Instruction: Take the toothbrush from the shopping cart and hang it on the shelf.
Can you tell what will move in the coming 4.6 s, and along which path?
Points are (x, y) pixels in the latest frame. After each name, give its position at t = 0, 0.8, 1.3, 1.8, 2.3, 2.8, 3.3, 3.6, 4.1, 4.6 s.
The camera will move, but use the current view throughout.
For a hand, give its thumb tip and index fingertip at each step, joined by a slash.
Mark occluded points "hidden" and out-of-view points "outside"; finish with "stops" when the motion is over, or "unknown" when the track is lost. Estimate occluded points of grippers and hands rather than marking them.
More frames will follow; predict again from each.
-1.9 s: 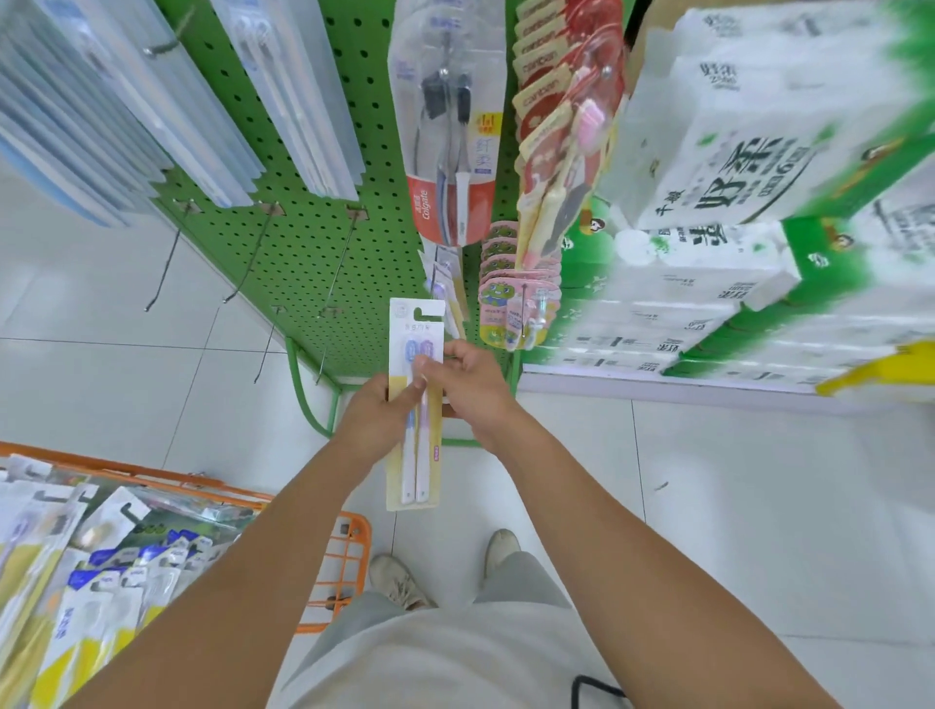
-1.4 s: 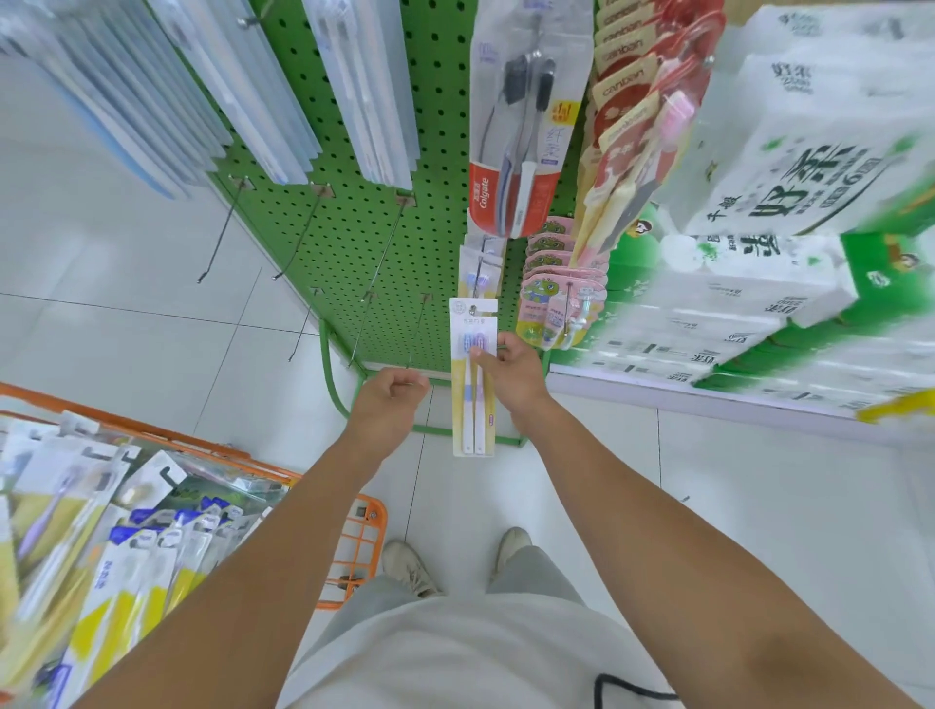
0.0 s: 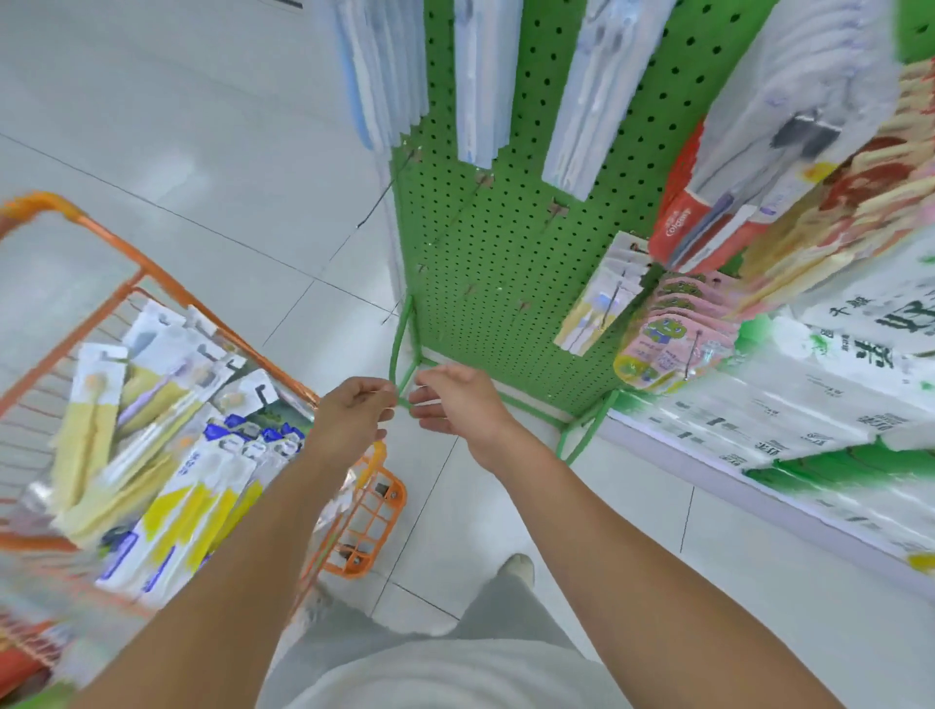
twin toothbrush pack, orange and black heads: (150, 441) (150, 441) (150, 441) (178, 415) (67, 415) outside outside (145, 397) (451, 425) (547, 404)
yellow single toothbrush pack: (161, 471) (161, 471) (161, 471) (161, 471) (161, 471) (161, 471) (70, 467) (194, 443) (470, 474) (507, 504)
left hand: (389, 388)/(391, 391) (93, 455)/(62, 435) (122, 463)/(66, 434) (158, 461)/(133, 446) (60, 475)/(35, 462) outside outside (109, 467)/(129, 417) (422, 525)/(435, 473) (518, 529)/(514, 490)
right hand: (419, 378)/(417, 384) (153, 438)/(180, 398) (193, 467)/(224, 426) (196, 420)/(222, 430) (142, 365)/(158, 381) (95, 454)/(133, 443) (91, 430)/(92, 429) (188, 413)/(195, 402) (468, 374)/(506, 373) (584, 338)/(592, 341)

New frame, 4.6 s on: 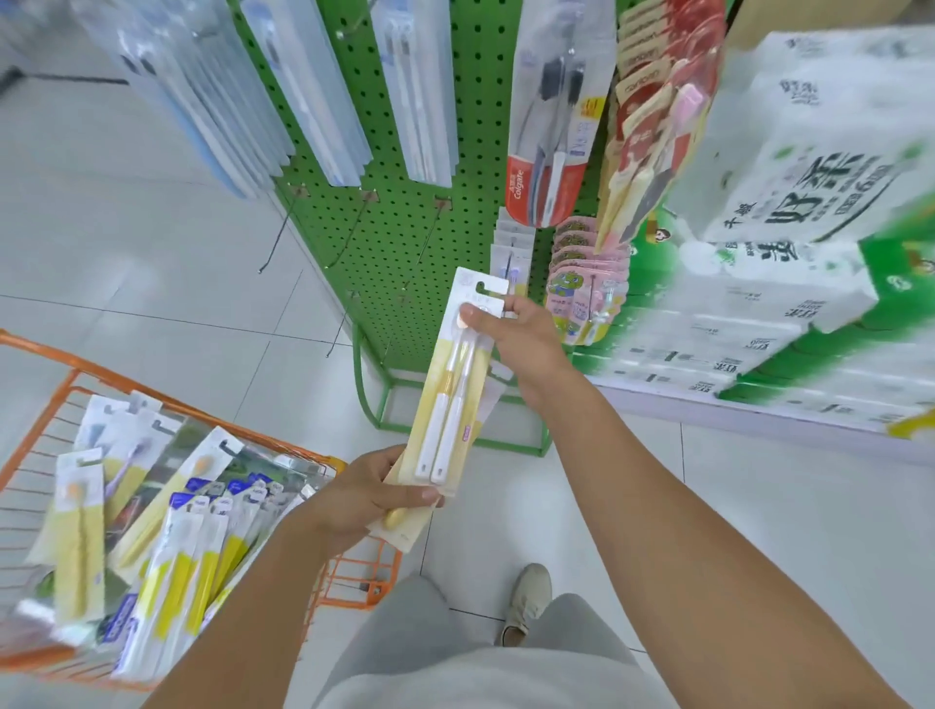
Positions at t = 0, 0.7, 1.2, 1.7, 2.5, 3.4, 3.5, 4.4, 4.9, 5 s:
twin toothbrush pack, orange and black heads: (454, 380) (495, 377) (507, 365) (517, 308) (528, 305) stops
yellow single toothbrush pack: (432, 479) (373, 328) (393, 331) (388, 341) (413, 365) (454, 293) (457, 278) (470, 257) stops
yellow single toothbrush pack: (175, 501) (175, 501) (175, 501) (175, 501) (175, 501) (175, 501) (175, 501) (175, 501) (142, 510) (141, 507)
yellow single toothbrush pack: (79, 535) (79, 535) (79, 535) (79, 535) (79, 535) (79, 535) (79, 535) (79, 535) (54, 514) (61, 511)
left hand: (438, 497)/(442, 466) (378, 372)/(375, 350) (398, 364)/(394, 344) (388, 352)/(388, 345) (392, 368)/(392, 366) (370, 356)/(374, 352) (370, 356)/(374, 352) (132, 501)/(119, 495) (77, 547)/(20, 556) (82, 548)/(27, 553)
right hand: (459, 311)/(477, 311) (480, 330)/(484, 327) (495, 312)/(500, 313) (507, 305)/(527, 316) (402, 336)/(398, 338) (440, 271)/(440, 299) (441, 251)/(444, 287) (183, 466)/(188, 462) (201, 457)/(188, 444) (197, 457)/(189, 447)

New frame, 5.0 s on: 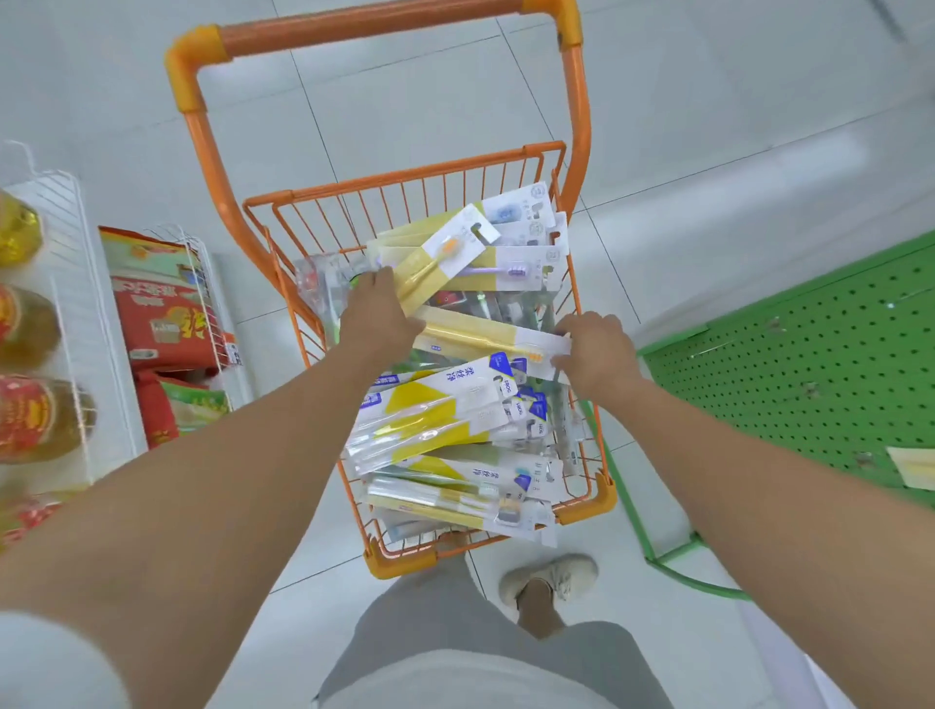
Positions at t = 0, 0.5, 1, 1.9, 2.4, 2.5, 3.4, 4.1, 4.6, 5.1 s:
yellow single toothbrush pack: (486, 339) (544, 326) (894, 452) outside (916, 559) (910, 557) outside outside hidden hidden
yellow single toothbrush pack: (434, 263) (439, 250) (779, 341) (880, 436) (812, 448) (808, 450) (809, 498) (806, 494) (934, 459) (925, 460)
left hand: (425, 319)/(389, 270) (421, 294)/(413, 301) (790, 420)/(779, 420) outside outside/(931, 505) outside/(930, 505) outside (874, 515)/(836, 500) (780, 476)/(758, 477) (489, 297)/(468, 274)
right hand: (559, 351)/(558, 329) (598, 310)/(599, 308) outside outside outside outside outside outside outside (605, 384)/(608, 378)

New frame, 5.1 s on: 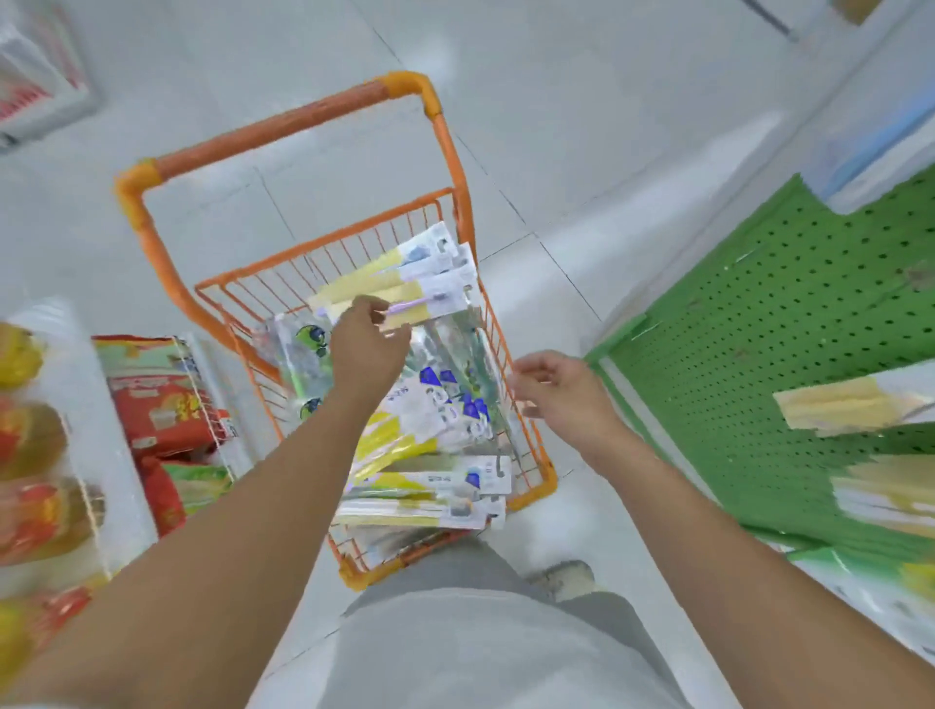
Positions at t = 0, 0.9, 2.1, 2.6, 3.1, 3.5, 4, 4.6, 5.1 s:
purple single toothbrush pack: (421, 301) (404, 300) (821, 551) (806, 500) (821, 456) (913, 426) outside outside hidden
blue single toothbrush pack: (387, 268) (377, 288) (749, 453) (723, 430) (716, 427) (711, 424) (775, 452) (748, 461) (833, 422)
left hand: (406, 328)/(388, 312) (380, 271)/(370, 271) (800, 515)/(788, 480) (783, 452)/(777, 448) (772, 429)/(759, 448) (780, 429)/(754, 441) (849, 464)/(836, 464) (789, 449)/(783, 435) (732, 433)/(739, 436)
right hand: (508, 379)/(511, 374) (471, 296)/(470, 294) (891, 445)/(869, 467) (864, 481)/(853, 478) (862, 434)/(858, 443) outside/(924, 434) (906, 469)/(904, 464) (845, 469)/(839, 465) (926, 425)/(927, 445)

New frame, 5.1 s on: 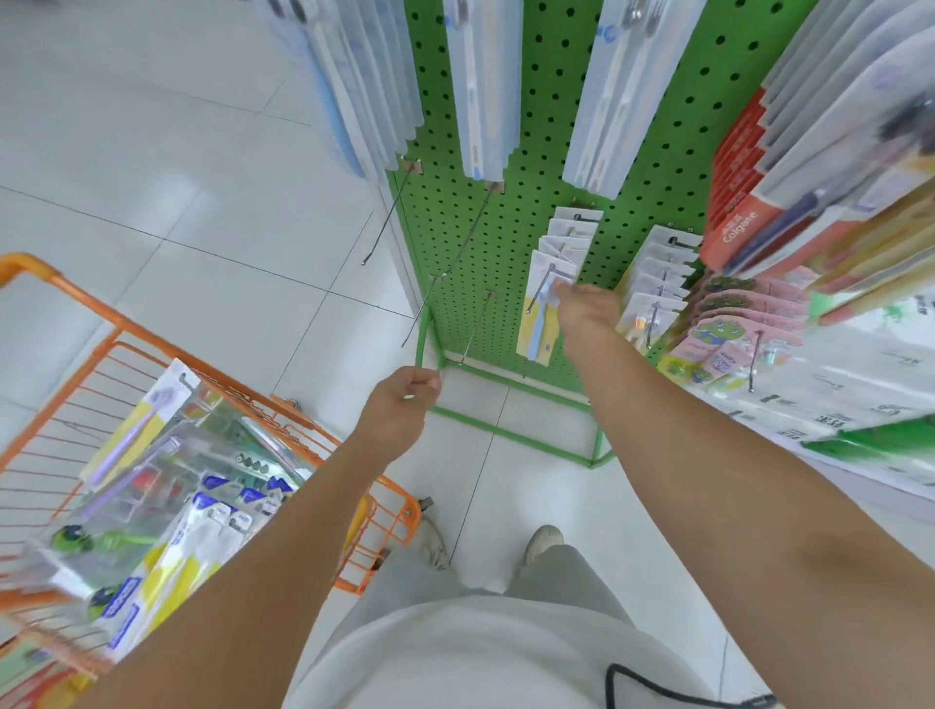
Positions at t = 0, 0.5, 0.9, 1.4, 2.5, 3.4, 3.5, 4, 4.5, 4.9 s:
purple single toothbrush pack: (140, 425) (140, 425) (139, 428) (153, 423) (86, 447) (437, 349) (448, 356) (444, 360) (447, 353) (456, 360)
purple single toothbrush pack: (134, 477) (134, 477) (134, 477) (100, 461) (80, 410) (474, 406) (500, 410) (510, 382) (523, 355) (544, 321)
left hand: (435, 380)/(440, 379) (209, 470)/(207, 469) (59, 488)/(39, 475) (108, 484)/(105, 471) (60, 478)/(40, 477) (460, 384)/(456, 359) (473, 379)/(468, 363) (457, 356)/(462, 361) (455, 340)/(458, 352) (463, 352)/(465, 364)
right hand: (559, 281)/(563, 295) (312, 455)/(313, 455) (176, 425)/(187, 406) (151, 413)/(162, 417) (147, 370)/(144, 369) (513, 358)/(505, 362) (536, 361)/(528, 367) (540, 349)/(532, 354) (551, 324)/(544, 337) (566, 302)/(564, 305)

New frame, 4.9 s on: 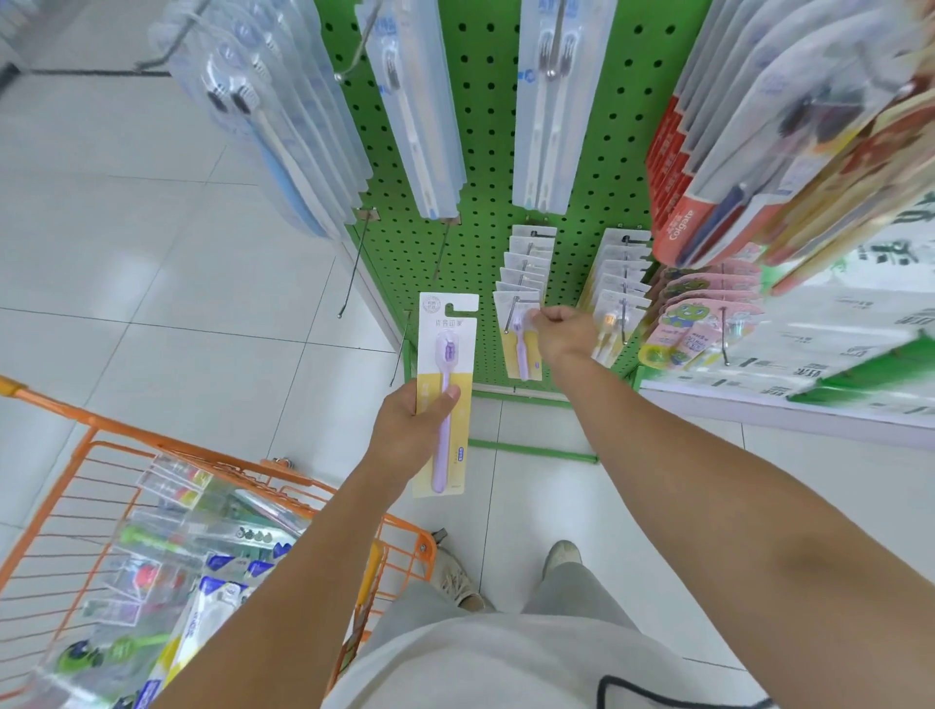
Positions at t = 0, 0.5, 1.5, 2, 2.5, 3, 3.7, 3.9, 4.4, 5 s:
purple single toothbrush pack: (444, 393) (480, 397) (511, 344) stops
purple single toothbrush pack: (520, 338) (518, 299) hidden hidden hidden hidden hidden hidden hidden hidden
twin toothbrush pack, orange and gray heads: (278, 706) (278, 706) (278, 706) (278, 706) (278, 706) (298, 682) (252, 615) (236, 619) (212, 586) (470, 460)
white, yellow and blue toothbrush pack: (197, 626) (197, 626) (197, 626) (197, 626) (197, 626) (220, 636) (162, 633) (168, 624) (165, 641) (410, 459)
left hand: (450, 385)/(454, 396) (491, 391)/(494, 397) (433, 422)/(430, 424) (342, 536)/(341, 538) (193, 687)/(144, 672) (235, 694)/(187, 665) (172, 664)/(110, 648) (188, 655)/(123, 639) (188, 630)/(159, 606) (450, 474)/(445, 444)
right hand: (536, 315)/(536, 319) (507, 360)/(509, 375) (518, 337)/(524, 350) (438, 467)/(436, 471) (263, 649)/(274, 612) (346, 653)/(324, 626) (255, 566)/(247, 580) (219, 571)/(220, 584) (199, 515)/(207, 547) (499, 388)/(491, 412)

